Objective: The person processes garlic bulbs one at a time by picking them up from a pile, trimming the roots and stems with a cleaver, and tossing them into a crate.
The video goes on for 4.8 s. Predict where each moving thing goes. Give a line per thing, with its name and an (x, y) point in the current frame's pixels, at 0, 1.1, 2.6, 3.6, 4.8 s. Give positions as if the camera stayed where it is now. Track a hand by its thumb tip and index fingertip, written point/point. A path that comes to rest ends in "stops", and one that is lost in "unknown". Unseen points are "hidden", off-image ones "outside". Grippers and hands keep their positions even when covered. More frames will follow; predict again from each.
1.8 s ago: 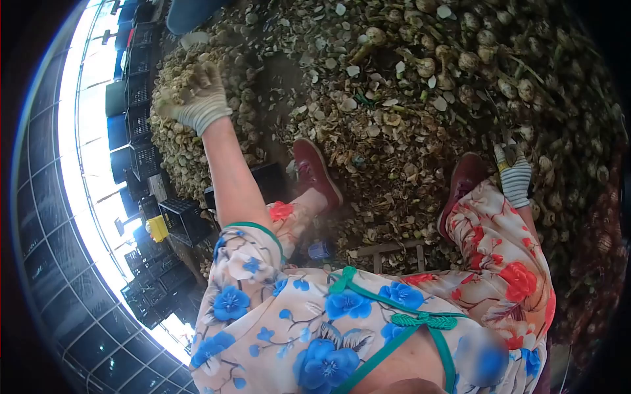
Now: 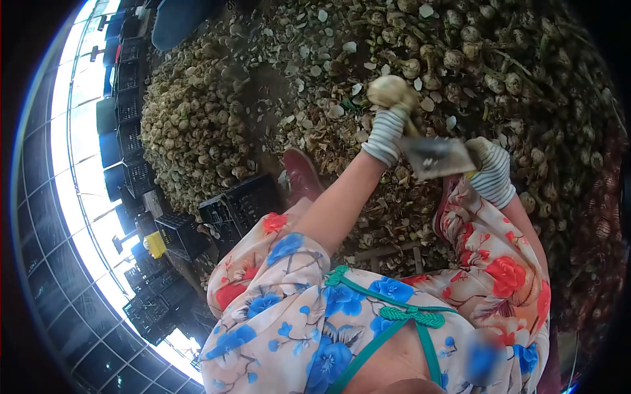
steel cleaver: (438, 158) (474, 131) (431, 171) (478, 125) (434, 150)
left hand: (402, 98)/(414, 93) (406, 70)/(409, 50) (423, 97)/(422, 88) (403, 64)/(392, 58) (423, 107)/(451, 115)
right hand: (467, 160)/(471, 143) (487, 157)/(494, 149) (462, 170)/(465, 157) (487, 143)/(492, 135) (471, 164)/(472, 145)

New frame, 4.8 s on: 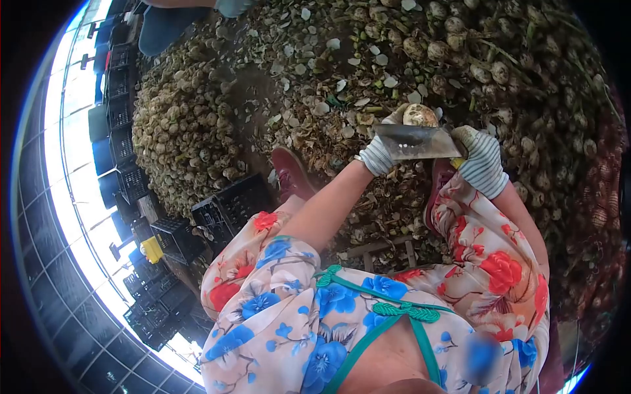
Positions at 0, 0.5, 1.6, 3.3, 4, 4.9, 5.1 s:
steel cleaver: (418, 142) (458, 130) (493, 53) (416, 134) (450, 126) (518, 106) (516, 96)
garlic bulb: (420, 118) (408, 97) hidden hidden hidden hidden hidden
garlic bulb: hidden hidden hidden (414, 118) (413, 128) (160, 101) hidden
left hand: (405, 99)/(434, 107) (411, 102)/(413, 87) (292, 102)/(294, 90) (417, 120)/(419, 104) (418, 123)/(423, 117) (145, 126)/(159, 97) (217, 101)/(223, 95)
right hand: (457, 155)/(456, 135) (463, 149)/(468, 142) (501, 78)/(512, 69) (445, 151)/(450, 135) (468, 146)/(473, 141) (517, 120)/(528, 116) (530, 98)/(542, 89)

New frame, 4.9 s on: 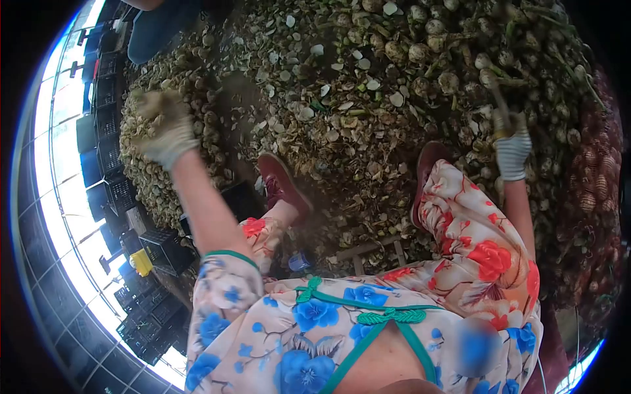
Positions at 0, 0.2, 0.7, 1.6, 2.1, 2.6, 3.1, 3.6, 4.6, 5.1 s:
steel cleaver: (499, 100) (497, 92) (491, 75) (410, 132) (414, 141) (429, 127) (397, 134) (442, 60) (400, 141) (389, 155)
garlic bulb: hidden hidden hidden (409, 112) (410, 119) (368, 85) (366, 115) hidden hidden hidden
garlic bulb: hidden hidden hidden (445, 82) (445, 82) (445, 82) (445, 82) (429, 95) (399, 120) (349, 101)
left hand: (136, 130)/(150, 100) (205, 106)/(211, 100) (399, 107)/(401, 105) (413, 128)/(422, 124) (405, 126)/(419, 127) (379, 82)/(382, 81) (384, 101)/(398, 106) (202, 100)/(216, 92) (386, 116)/(411, 117) (357, 84)/(377, 99)
right hand: (498, 114)/(508, 110) (510, 93)/(522, 84) (508, 97)/(518, 83) (445, 145)/(447, 122) (442, 147)/(445, 130) (449, 148)/(451, 134) (435, 135)/(434, 123) (440, 90)/(443, 72) (437, 152)/(434, 130) (424, 148)/(425, 137)

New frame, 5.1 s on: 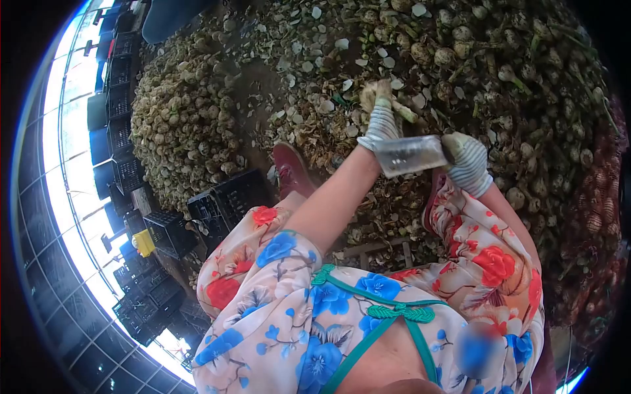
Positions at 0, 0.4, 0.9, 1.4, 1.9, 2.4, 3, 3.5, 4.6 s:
steel cleaver: (410, 156) (462, 95) (483, 97) (461, 112) (464, 112) (406, 136) (488, 122) (448, 122) (462, 125)
garlic bulb: (375, 98) (332, 92) hidden hidden hidden hidden hidden hidden hidden
garlic bulb: hidden hidden hidden (429, 105) (436, 125) (391, 84) hidden hidden hidden
left hand: (385, 82)/(403, 99) (338, 80)/(346, 86) (376, 87)/(375, 87) (417, 87)/(443, 97) (420, 101)/(444, 107) (393, 75)/(403, 85) (169, 97)/(196, 78) (408, 128)/(409, 118) (432, 121)/(434, 113)
right hand: (445, 152)/(447, 141) (476, 121)/(485, 115) (496, 115)/(501, 96) (479, 136)/(485, 116) (485, 139)/(490, 131) (448, 141)/(448, 131) (492, 140)/(503, 136) (468, 138)/(469, 124) (473, 150)/(476, 140)

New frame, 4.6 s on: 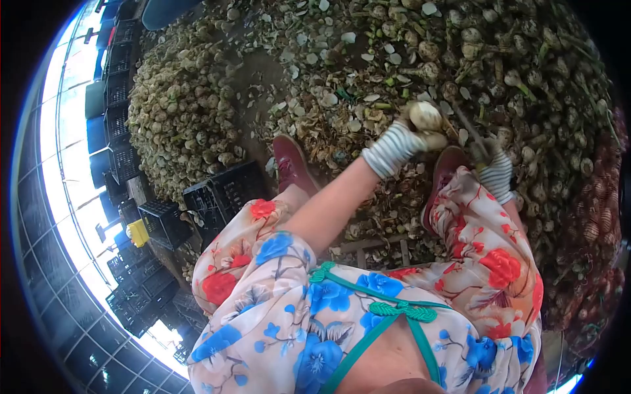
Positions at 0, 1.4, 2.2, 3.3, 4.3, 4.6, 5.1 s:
steel cleaver: (467, 126) (486, 125) (457, 120) hidden (427, 148) (472, 129) (416, 143)
garlic bulb: hidden hidden hidden hidden (431, 125) (439, 141) (394, 108)
left hand: (440, 120)/(442, 112) (452, 131)/(455, 137) (428, 115)/(451, 126) (170, 90)/(187, 62) (423, 112)/(442, 121) (440, 128)/(450, 127) (420, 103)/(440, 114)
right hand: (476, 152)/(480, 142) (480, 156)/(483, 144) (486, 152)/(488, 137) (497, 139)/(514, 136) (464, 163)/(464, 147) (476, 148)/(481, 141) (454, 148)/(455, 139)

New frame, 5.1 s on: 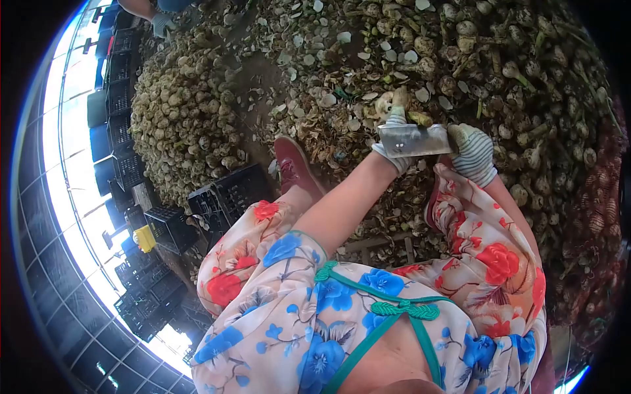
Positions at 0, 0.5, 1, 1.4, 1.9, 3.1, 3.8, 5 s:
steel cleaver: (415, 140) (462, 101) (421, 168) (520, 197) (520, 357) (520, 134) (494, 145) (553, 130)
garlic bulb: (390, 105) (141, 102) hidden hidden hidden hidden hidden hidden
garlic bulb: hidden hidden (431, 119) (522, 170) (491, 366) hidden hidden hidden
garlic bulb: hidden hidden hidden hidden hidden (472, 142) (459, 140) hidden
left hand: (417, 99)/(437, 109) (160, 87)/(177, 77) (432, 115)/(445, 125) (407, 104)/(417, 109) (388, 119)/(410, 147) (479, 168)/(484, 144) (456, 118)/(465, 117) (321, 69)/(327, 74)
right hand: (454, 142)/(453, 134) (479, 122)/(490, 113) (451, 166)/(449, 154) (517, 209)/(527, 198) (506, 374)/(513, 372) (503, 172)/(511, 159) (502, 160)/(509, 154) (549, 138)/(541, 131)

